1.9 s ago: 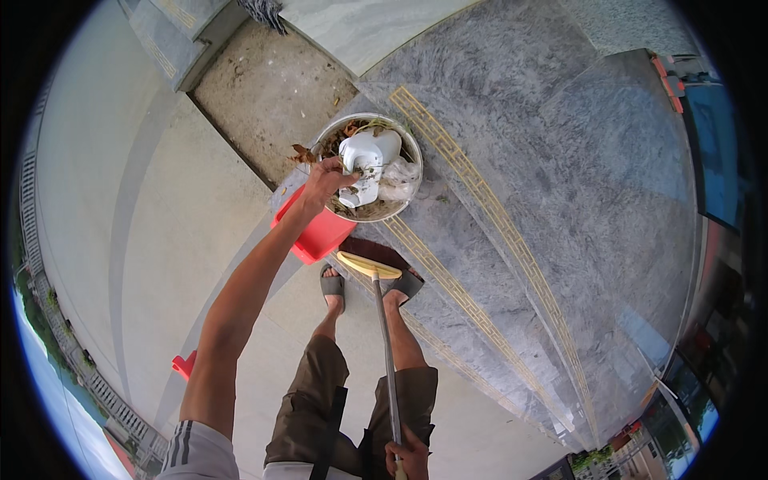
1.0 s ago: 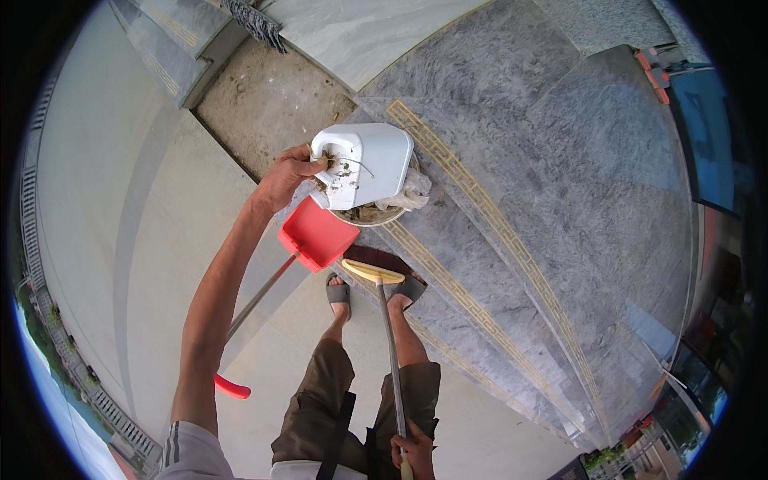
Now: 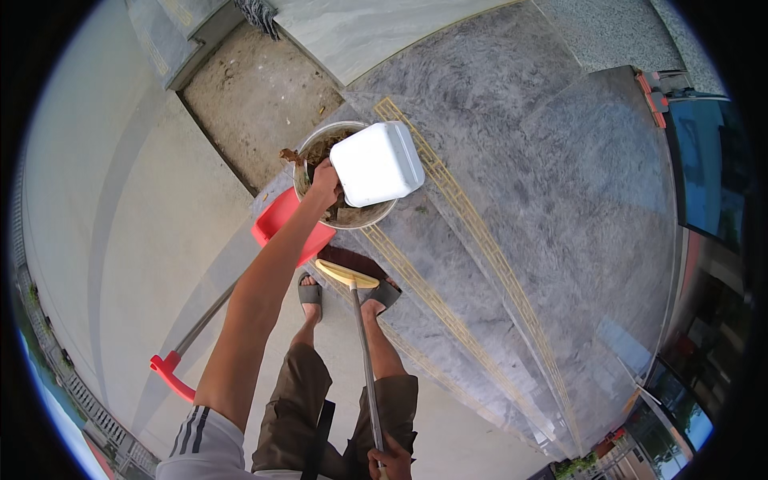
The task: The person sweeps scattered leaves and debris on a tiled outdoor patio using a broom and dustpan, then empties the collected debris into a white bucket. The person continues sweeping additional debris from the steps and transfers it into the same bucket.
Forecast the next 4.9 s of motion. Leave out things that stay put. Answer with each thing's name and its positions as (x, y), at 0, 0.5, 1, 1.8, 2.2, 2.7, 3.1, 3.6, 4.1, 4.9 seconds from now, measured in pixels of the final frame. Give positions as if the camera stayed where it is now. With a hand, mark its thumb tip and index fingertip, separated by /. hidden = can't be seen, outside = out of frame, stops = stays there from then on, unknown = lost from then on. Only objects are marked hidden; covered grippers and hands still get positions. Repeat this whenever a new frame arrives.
white plastic jug: (377, 163) (382, 166) (410, 160) (461, 215) (441, 255) (437, 239) stops
white bucket: (341, 178) (341, 178) (341, 178) (341, 178) (341, 178) (341, 178) (341, 178) (319, 187) (267, 213) (275, 207)
broom with yellow head: hidden hidden (364, 296) (376, 300) (374, 292) (382, 287) (383, 290) (380, 295) (375, 319) (349, 258)
left hand: (344, 161)/(348, 154) (343, 174)/(341, 167) (376, 159)/(372, 154) (462, 203)/(458, 213) (440, 240)/(442, 250) (434, 230)/(434, 236) (346, 209)/(353, 213) (311, 224)/(323, 224) (273, 257)/(279, 253) (277, 252)/(281, 245)

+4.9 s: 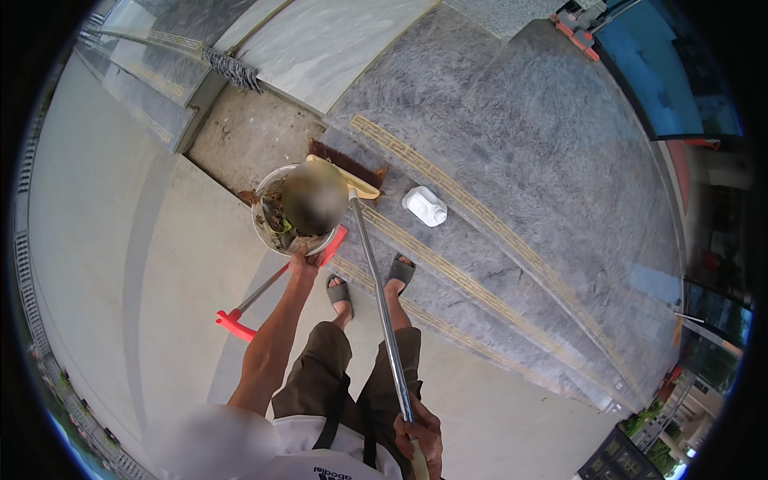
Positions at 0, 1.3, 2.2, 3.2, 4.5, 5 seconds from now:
white bucket: (296, 210) (314, 191) (302, 174) (300, 193) (268, 181) (280, 171)
broom with yellow head: (353, 194) (328, 173) (322, 166) (372, 157) (391, 202) (380, 217)
left hand: (304, 242)/(306, 238) (316, 210)/(321, 209) (309, 205)/(315, 203) (307, 228)/(310, 223) (271, 211)/(277, 207) (281, 202)/(290, 200)
right hand: (404, 427)/(404, 392) (382, 433)/(388, 414) (402, 425)/(412, 424) (396, 421)/(402, 422) (391, 373)/(385, 380) (367, 350)/(358, 363)

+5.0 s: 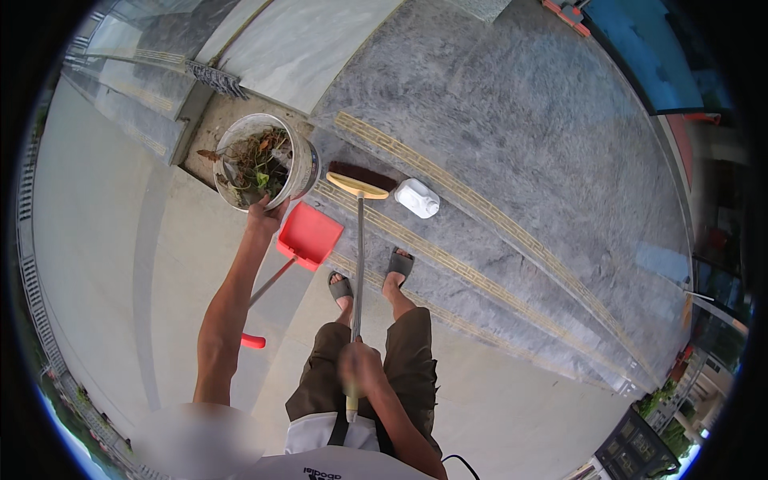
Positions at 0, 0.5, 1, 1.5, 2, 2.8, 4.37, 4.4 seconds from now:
white bucket: (263, 163) (280, 151) (315, 165) (345, 163) stops
broom with yellow head: (361, 197) (302, 251) (337, 245) (356, 242) (366, 246) (327, 283) (284, 241) (278, 238)
red long-handled dustpan: (308, 235) (308, 235) (308, 235) (308, 235) (308, 235) (295, 234) (238, 200) (239, 199)
left hand: (266, 194)/(275, 193) (279, 184)/(289, 181) (318, 197)/(325, 195) (348, 193)/(353, 196) (277, 280)/(260, 254) (224, 287)/(235, 280) (155, 218)/(162, 209) (156, 216)/(164, 207)
right hand: (355, 338)/(347, 352) (347, 387)/(336, 401) (381, 394)/(367, 409) (400, 383)/(386, 397) (386, 378)/(376, 388) (329, 379)/(331, 381) (246, 293)/(245, 299) (240, 290)/(239, 297)

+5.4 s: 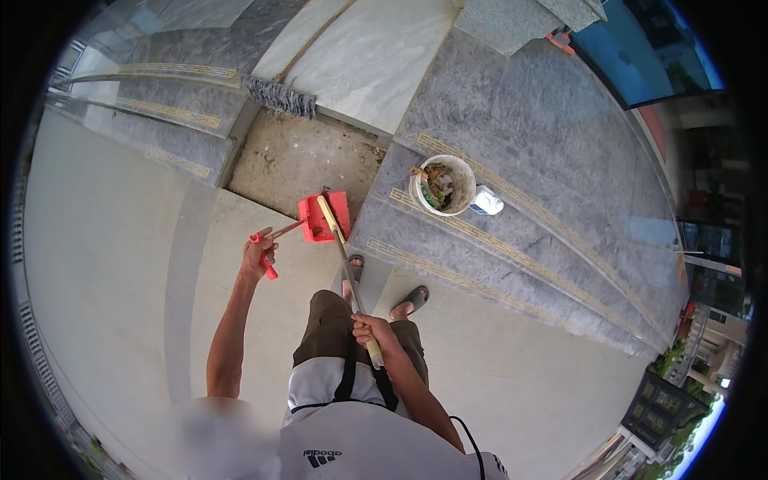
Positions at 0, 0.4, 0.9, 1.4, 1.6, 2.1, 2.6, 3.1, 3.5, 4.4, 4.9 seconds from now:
broom with yellow head: (334, 226) (345, 206) (381, 239) (355, 239) (359, 260) (404, 279) (404, 253) (395, 219) (395, 251) (327, 230) (309, 184)
red long-handled dustpan: (324, 217) (313, 221) (289, 232) (307, 222) (317, 199) (321, 191) (305, 229) (306, 236) (304, 241) (272, 186) (282, 186)
left hand: (270, 238)/(271, 230) (239, 261)/(241, 252) (219, 289)/(220, 279) (245, 272)/(246, 269) (248, 267)/(250, 262) (249, 256)/(253, 252) (266, 271)/(264, 276) (253, 272)/(256, 270) (249, 277)/(251, 274) (213, 214)/(214, 207) (221, 193)/(224, 188)
right hand: (358, 313)/(357, 318) (383, 320)/(371, 319) (397, 333)/(392, 335) (407, 373)/(406, 371) (407, 379)/(407, 378) (417, 385)/(415, 385) (417, 378)/(417, 381) (417, 364)/(419, 367) (411, 362)/(414, 366) (297, 311)/(300, 318) (276, 280)/(279, 288)

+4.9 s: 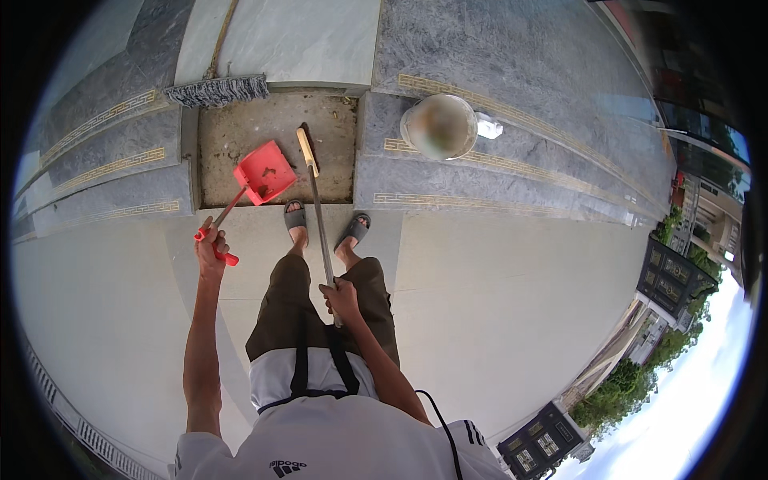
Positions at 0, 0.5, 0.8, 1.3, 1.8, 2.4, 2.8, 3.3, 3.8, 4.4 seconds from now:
broom with yellow head: (310, 166) (343, 142) (337, 116) (352, 108) (340, 126) (349, 99) (339, 79) (314, 81) (336, 77) (344, 68)
red long-handled dustpan: (265, 173) (281, 166) (281, 166) (283, 159) (286, 163) (275, 155) (272, 137) (272, 133) stops
left hand: (213, 225)/(211, 216) (225, 215)/(222, 212) (223, 216)/(222, 211) (226, 212)/(225, 207) (225, 206)/(226, 206) (234, 211)/(228, 204) (220, 205)/(219, 202) (217, 206)/(216, 203) (222, 205)/(218, 202) (226, 200)/(222, 196)
right hand: (322, 287)/(329, 293) (354, 277)/(363, 272) (361, 245)/(368, 236) (364, 222)/(369, 216) (357, 232)/(360, 222) (375, 208)/(376, 199) (363, 186)/(369, 180) (379, 178)/(378, 166) (385, 166)/(386, 158) (394, 158)/(395, 151)

